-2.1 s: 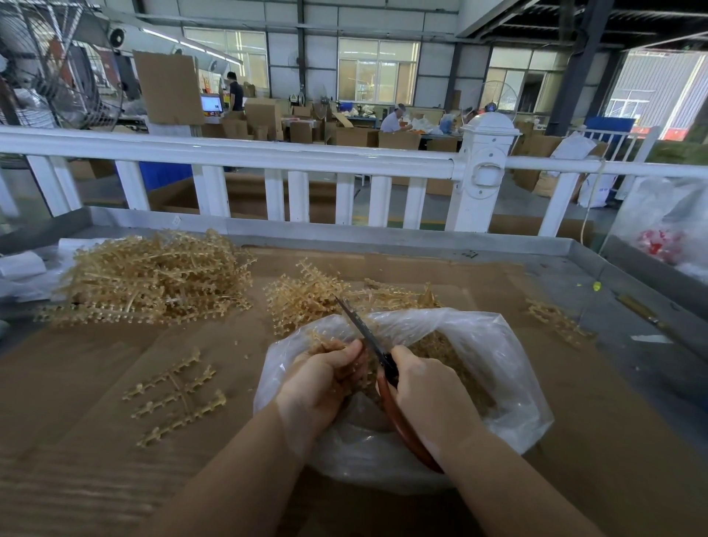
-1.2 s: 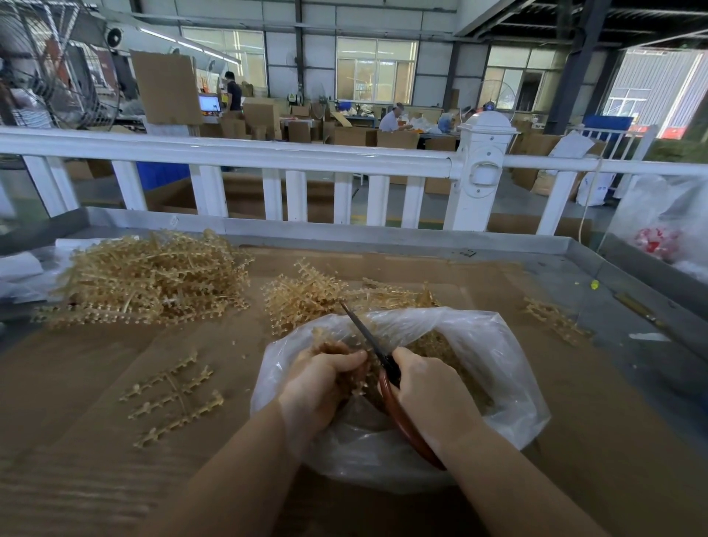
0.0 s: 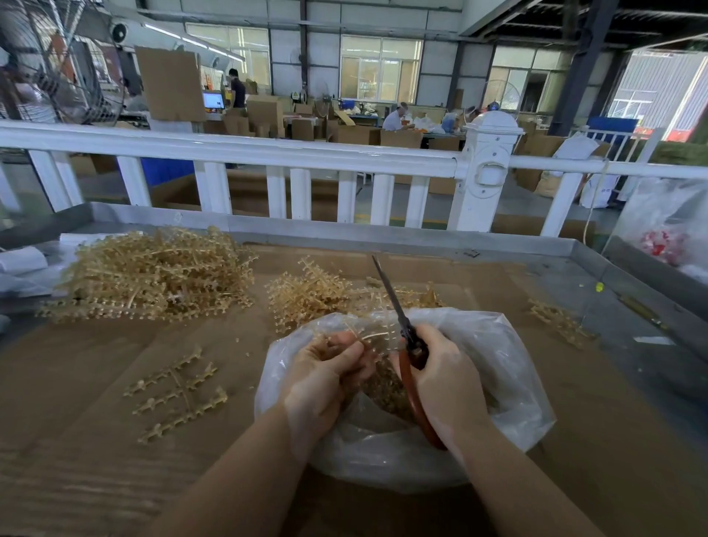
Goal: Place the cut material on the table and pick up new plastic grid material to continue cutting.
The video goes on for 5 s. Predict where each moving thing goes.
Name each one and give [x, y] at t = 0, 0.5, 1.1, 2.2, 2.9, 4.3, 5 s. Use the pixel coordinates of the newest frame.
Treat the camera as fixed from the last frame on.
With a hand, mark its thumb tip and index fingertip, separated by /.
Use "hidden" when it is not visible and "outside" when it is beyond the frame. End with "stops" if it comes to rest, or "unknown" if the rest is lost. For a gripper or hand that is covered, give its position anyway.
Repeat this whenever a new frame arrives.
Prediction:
red-handled scissors: [413, 341] [387, 366] [387, 368] [396, 375] [398, 374] [389, 367] [387, 367]
gold plastic grid sprig: [365, 337] [330, 306] [330, 306] [338, 312] [342, 310] [350, 316] [355, 331]
left hand: [364, 350]/[360, 340] [334, 325]/[333, 316] [330, 329]/[327, 318] [334, 332]/[335, 322] [336, 331]/[335, 317] [346, 340]/[347, 328] [352, 349]/[349, 339]
right hand: [395, 344]/[396, 335] [369, 381]/[379, 355] [365, 381]/[377, 356] [368, 386]/[386, 381] [372, 383]/[397, 390] [360, 374]/[384, 372] [360, 377]/[386, 372]

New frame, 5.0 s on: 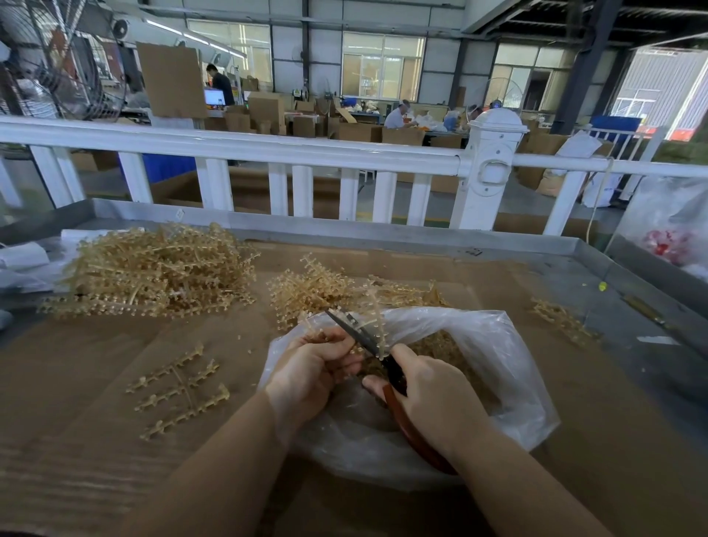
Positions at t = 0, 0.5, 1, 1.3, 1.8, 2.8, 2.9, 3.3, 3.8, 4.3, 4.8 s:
red-handled scissors: [389, 365] [406, 362] [441, 339] [400, 342] [394, 357] [391, 365] stops
gold plastic grid sprig: [357, 329] [353, 329] [356, 321] [362, 328] [341, 334] [330, 332] stops
left hand: [353, 347]/[351, 337] [346, 339]/[338, 330] [348, 334]/[342, 326] [355, 338]/[347, 330] [357, 353]/[339, 326] [347, 342]/[340, 322] [345, 344]/[342, 323] [347, 346]/[343, 326] [347, 345]/[338, 322] [347, 345]/[345, 324] [349, 346]/[343, 326]
right hand: [362, 375]/[388, 370] [382, 375]/[394, 357] [430, 346]/[423, 337] [390, 348]/[381, 331] [374, 366]/[378, 344] [370, 380]/[379, 350] [370, 381]/[379, 350] [370, 380]/[380, 355] [368, 379]/[383, 360] stops

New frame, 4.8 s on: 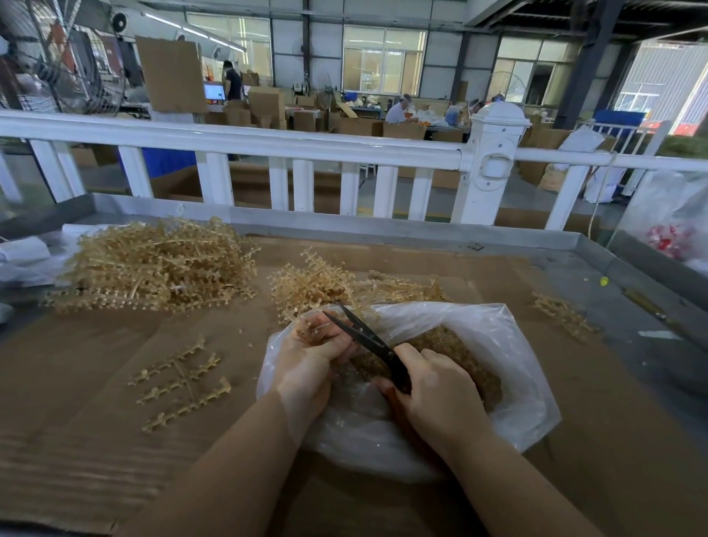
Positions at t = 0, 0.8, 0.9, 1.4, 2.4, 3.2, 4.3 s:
gold plastic grid sprig: [335, 324] [336, 323] [336, 323] [337, 323] [343, 320] [343, 320] [351, 319]

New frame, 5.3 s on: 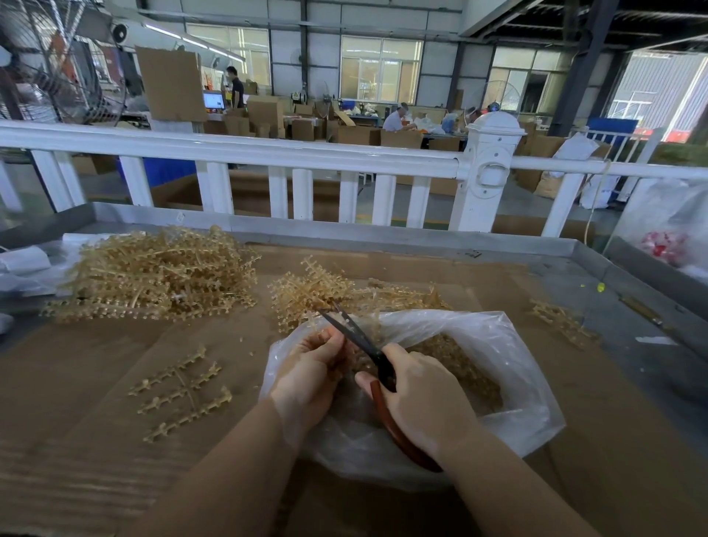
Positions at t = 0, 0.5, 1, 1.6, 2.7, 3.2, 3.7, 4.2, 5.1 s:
red-handled scissors: [382, 363] [381, 362] [379, 360] [383, 360] [402, 347] [397, 356] [392, 363] [402, 360] [395, 370]
gold plastic grid sprig: [354, 332] [354, 331] [353, 332] [356, 333] [372, 328] [362, 329] [363, 331] stops
left hand: [346, 336]/[357, 332] [343, 338]/[349, 337] [344, 335]/[349, 334] [351, 337]/[352, 337] [352, 326]/[363, 322] [344, 331]/[343, 319] [341, 335]/[336, 312] [350, 347]/[354, 335] [352, 352]/[353, 333]
right hand: [355, 367]/[372, 359] [357, 367]/[374, 354] [351, 365]/[371, 363] [356, 365]/[375, 354] [376, 356]/[390, 355] [369, 368]/[387, 367] [366, 373]/[383, 363] [377, 365]/[395, 366] [370, 381]/[384, 367]

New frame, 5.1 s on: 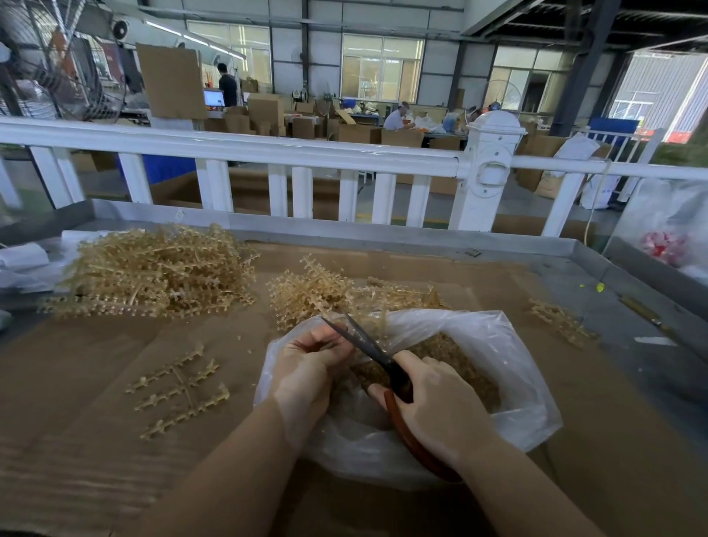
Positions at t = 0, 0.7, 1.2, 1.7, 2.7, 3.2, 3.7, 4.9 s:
left hand: [350, 350]/[352, 332] [355, 350]/[342, 340] [346, 339]/[333, 337] [347, 342]/[334, 336] [347, 344]/[353, 335] [352, 345]/[353, 338] [347, 329]/[350, 324] [349, 344]/[353, 335]
right hand: [368, 380]/[383, 365] [367, 379]/[384, 372] [370, 384]/[390, 376] [371, 379]/[390, 369] [367, 385]/[385, 375] [366, 381]/[394, 382] [368, 375]/[386, 367] [366, 380]/[386, 373]

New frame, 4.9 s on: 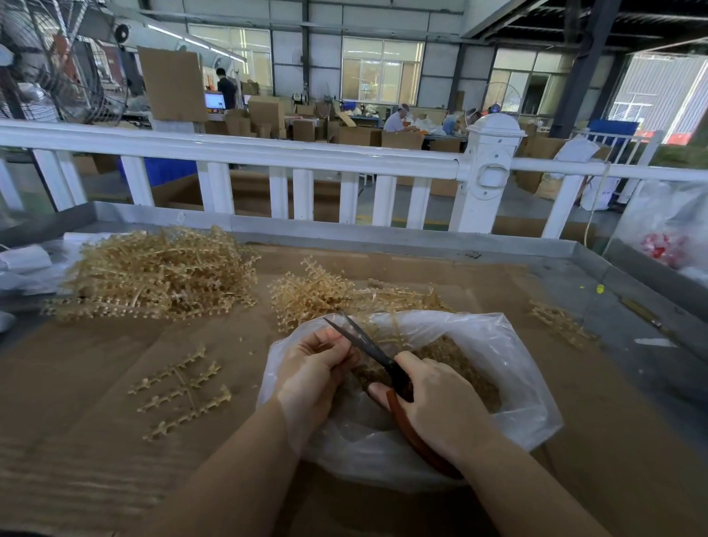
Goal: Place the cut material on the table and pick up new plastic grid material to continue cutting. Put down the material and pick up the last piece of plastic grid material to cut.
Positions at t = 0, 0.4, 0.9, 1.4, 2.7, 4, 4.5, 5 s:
red-handled scissors: [394, 370] [392, 370] [394, 371] [396, 364] [411, 352] [407, 356] stops
gold plastic grid sprig: [371, 338] [370, 339] [370, 345] [370, 352] [356, 275] hidden hidden hidden
small bunch of gold plastic sprigs: [309, 294] [309, 294] [309, 294] [309, 294] [309, 294] [331, 282] [333, 288] [321, 292]
left hand: [350, 345]/[354, 336] [353, 349]/[356, 335] [356, 353]/[352, 340] [356, 353]/[354, 342] [364, 289]/[362, 284] [301, 279]/[314, 270] [327, 308]/[286, 270] [320, 335]/[333, 274]
right hand: [367, 381]/[387, 374] [364, 377]/[384, 369] [368, 377]/[387, 370] [372, 376]/[391, 368] [396, 370]/[408, 362] [388, 374]/[406, 368] [388, 364]/[400, 359] [386, 366]/[400, 360]

